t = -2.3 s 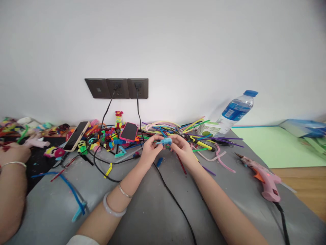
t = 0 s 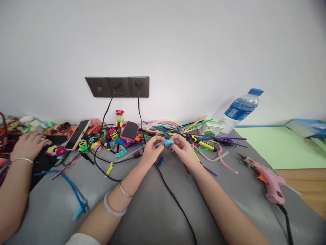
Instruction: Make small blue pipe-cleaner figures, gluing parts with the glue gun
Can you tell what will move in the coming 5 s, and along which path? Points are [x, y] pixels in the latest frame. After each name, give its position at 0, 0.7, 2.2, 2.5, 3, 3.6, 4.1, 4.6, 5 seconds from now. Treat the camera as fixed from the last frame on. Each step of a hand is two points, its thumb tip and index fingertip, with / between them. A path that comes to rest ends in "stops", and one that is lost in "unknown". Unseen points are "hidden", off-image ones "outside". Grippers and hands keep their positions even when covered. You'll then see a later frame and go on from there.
small light blue pipe-cleaner figure: [168, 143] [168, 142] [167, 143] [166, 142] [168, 141] [167, 142] [173, 151] [173, 154] [171, 151]
left hand: [166, 145]/[165, 142] [166, 144]/[165, 141] [165, 146]/[164, 142] [164, 145]/[163, 141] [170, 148]/[167, 138] [168, 144]/[165, 139] [174, 152]/[174, 148] [174, 153]/[174, 151] [173, 151]/[173, 148]
right hand: [169, 144]/[170, 142] [170, 144]/[170, 142] [169, 146]/[170, 143] [168, 144]/[169, 142] [172, 141]/[172, 141] [170, 144]/[170, 145] [175, 142]/[171, 140] [176, 147]/[174, 143] [174, 144]/[175, 146]

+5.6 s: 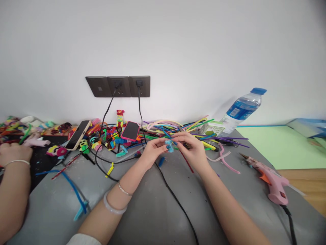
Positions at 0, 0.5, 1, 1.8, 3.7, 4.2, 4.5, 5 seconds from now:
small light blue pipe-cleaner figure: [169, 146] [169, 144] [168, 143] [169, 143] [165, 139] [163, 138] [160, 135] [157, 133]
pink hot glue gun: [269, 177] [269, 177] [269, 177] [269, 177] hidden [282, 165] [237, 114] [193, 134]
left hand: [172, 146]/[171, 141] [170, 145]/[169, 141] [169, 144]/[166, 140] [170, 145]/[166, 139] [165, 141]/[161, 137] [163, 140]/[159, 135] [159, 136]/[155, 131] [156, 133]/[153, 129]

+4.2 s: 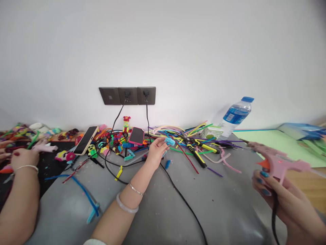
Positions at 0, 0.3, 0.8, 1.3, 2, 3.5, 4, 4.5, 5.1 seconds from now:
small light blue pipe-cleaner figure: [170, 142] [166, 139] [163, 137] [165, 137] [166, 138] [165, 138] [169, 140] stops
pink hot glue gun: [276, 161] [233, 118] [197, 137] [193, 141] [192, 141] [260, 148] [269, 171] [262, 174] [262, 174]
left hand: [170, 143]/[165, 139] [165, 140]/[161, 135] [162, 137]/[159, 134] [164, 138]/[161, 135] [165, 139]/[161, 136] [164, 138]/[160, 135] [168, 141]/[165, 136] stops
right hand: [257, 174]/[261, 180] [222, 138]/[226, 147] [202, 140]/[194, 154] [199, 145]/[198, 157] [197, 146]/[193, 155] [263, 152]/[255, 169] [264, 175]/[259, 178] [275, 179]/[285, 187] [176, 131]/[175, 131]

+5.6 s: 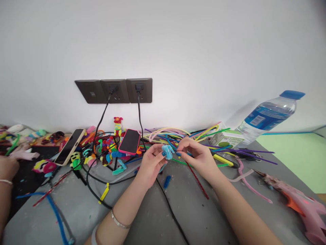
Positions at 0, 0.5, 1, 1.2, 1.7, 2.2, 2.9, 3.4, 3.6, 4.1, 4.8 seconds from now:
left hand: [166, 152]/[163, 147] [168, 153]/[163, 148] [169, 154]/[163, 149] [170, 154]/[163, 150] [170, 155]/[167, 147] [170, 157]/[166, 150] [171, 159]/[166, 155] [169, 157]/[163, 153] [169, 158]/[164, 154] [169, 159]/[164, 156] [170, 159]/[165, 160]
right hand: [177, 151]/[179, 152] [177, 151]/[177, 153] [177, 152]/[176, 154] [178, 152]/[176, 154] [177, 153]/[177, 156] [178, 153]/[177, 156] [178, 155]/[177, 158] [174, 158]/[172, 157] [174, 157]/[173, 158] [175, 158]/[170, 159] [176, 158]/[170, 158]

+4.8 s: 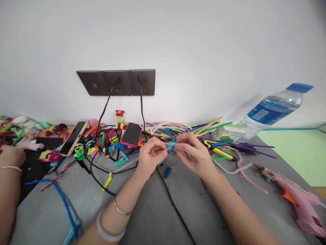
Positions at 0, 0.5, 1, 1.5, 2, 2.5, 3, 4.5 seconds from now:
left hand: [171, 150]/[166, 151] [171, 151]/[167, 151] [170, 150]/[167, 151] [169, 151]/[168, 151] [169, 150]/[168, 151] [170, 151]/[169, 152] [171, 148]/[171, 143] [169, 152]/[169, 147]
right hand: [176, 150]/[171, 150] [177, 150]/[172, 150] [176, 149]/[179, 149] [186, 137]/[181, 140] [175, 146]/[174, 144] [175, 146]/[175, 145] [175, 146]/[177, 144] [173, 151]/[175, 146]

